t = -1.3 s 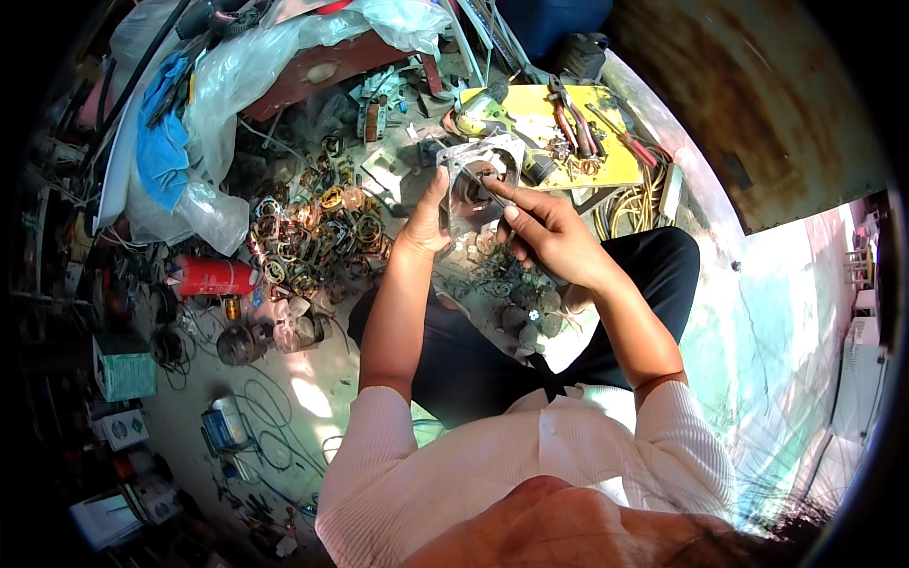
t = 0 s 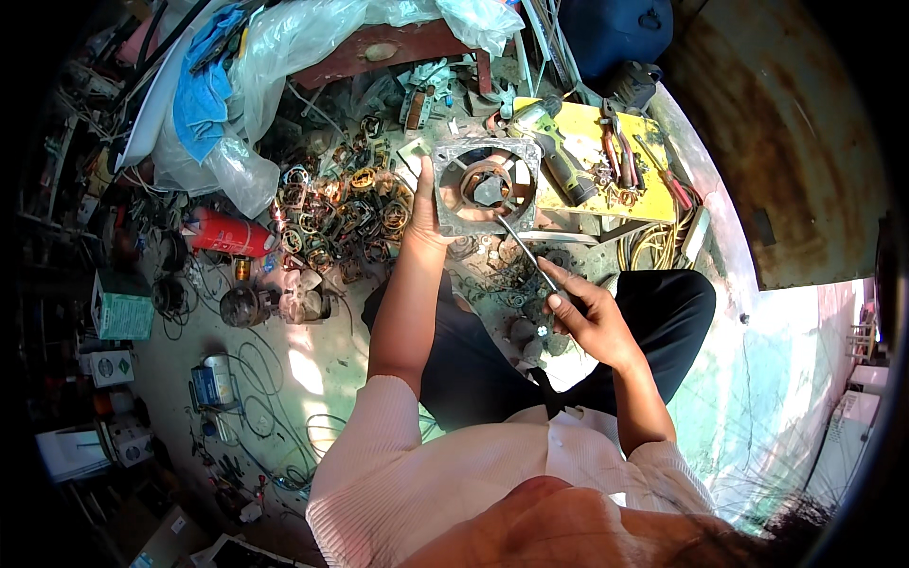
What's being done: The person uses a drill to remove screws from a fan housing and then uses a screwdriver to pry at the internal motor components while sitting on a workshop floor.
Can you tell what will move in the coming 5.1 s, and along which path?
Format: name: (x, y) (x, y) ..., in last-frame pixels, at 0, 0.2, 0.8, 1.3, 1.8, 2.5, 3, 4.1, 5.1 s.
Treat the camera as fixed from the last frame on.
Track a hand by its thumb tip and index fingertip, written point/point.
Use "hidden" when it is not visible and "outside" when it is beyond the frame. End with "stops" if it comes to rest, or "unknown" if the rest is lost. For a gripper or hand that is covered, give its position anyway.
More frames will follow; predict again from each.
square metal fan housing: (486, 186) (488, 185) (476, 160) (477, 160) (477, 161) (479, 171) (484, 165) (497, 182) (510, 188)
long black-handled screwdriver: (541, 273) (543, 272) (579, 256) (578, 251) (571, 257) (557, 256) (557, 249) (542, 260) (561, 231)
left hand: (410, 152)/(483, 144) (411, 149)/(486, 142) (416, 133)/(493, 128) (421, 133)/(498, 133) (417, 133)/(495, 128) (410, 137)/(494, 131) (431, 133)/(499, 132) (425, 141)/(502, 139) (496, 157)/(518, 166)
right hand: (550, 301)/(541, 265) (553, 300)/(545, 265) (583, 275)/(577, 250) (577, 281)/(577, 242) (571, 289)/(571, 248) (563, 292)/(561, 251) (564, 289)/(564, 248) (557, 300)/(551, 260) (593, 282)/(567, 235)

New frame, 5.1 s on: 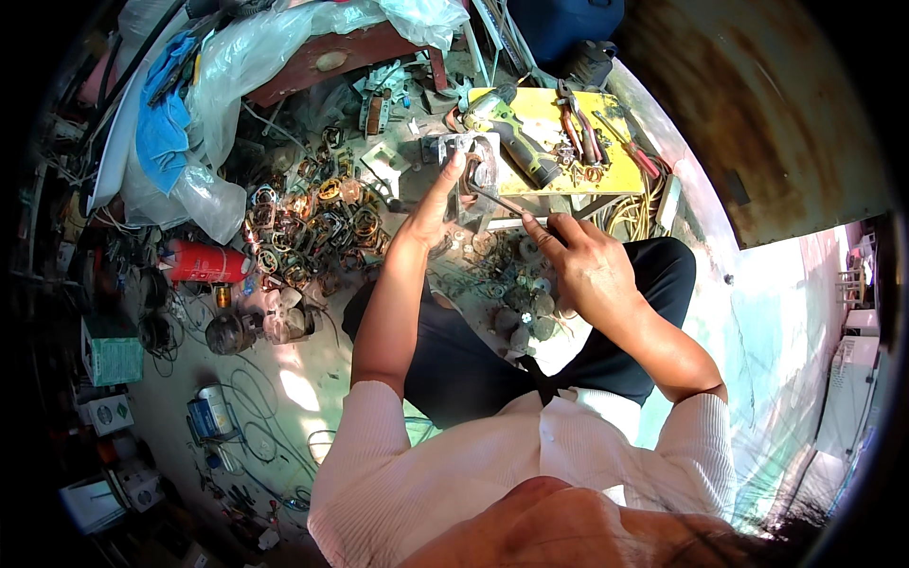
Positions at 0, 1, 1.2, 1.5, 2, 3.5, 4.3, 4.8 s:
square metal fan housing: (470, 179) (473, 186) (474, 186) (480, 186) (485, 189) (501, 197) (453, 171) (444, 160)
long black-handled screwdriver: (525, 214) (537, 203) (535, 206) (542, 208) (548, 210) (572, 218) (560, 221) (632, 147)
left hand: (452, 150)/(476, 157) (457, 159)/(483, 166) (469, 163)/(485, 168) (473, 164)/(486, 168) (478, 172)/(494, 176) (498, 199)/(510, 189) (397, 162)/(469, 141) (410, 144)/(446, 136)
right hand: (566, 261)/(532, 218) (575, 234)/(532, 205) (572, 241)/(528, 205) (573, 239)/(530, 206) (577, 233)/(547, 218) (606, 233)/(574, 216) (596, 253)/(567, 217) (644, 182)/(641, 152)

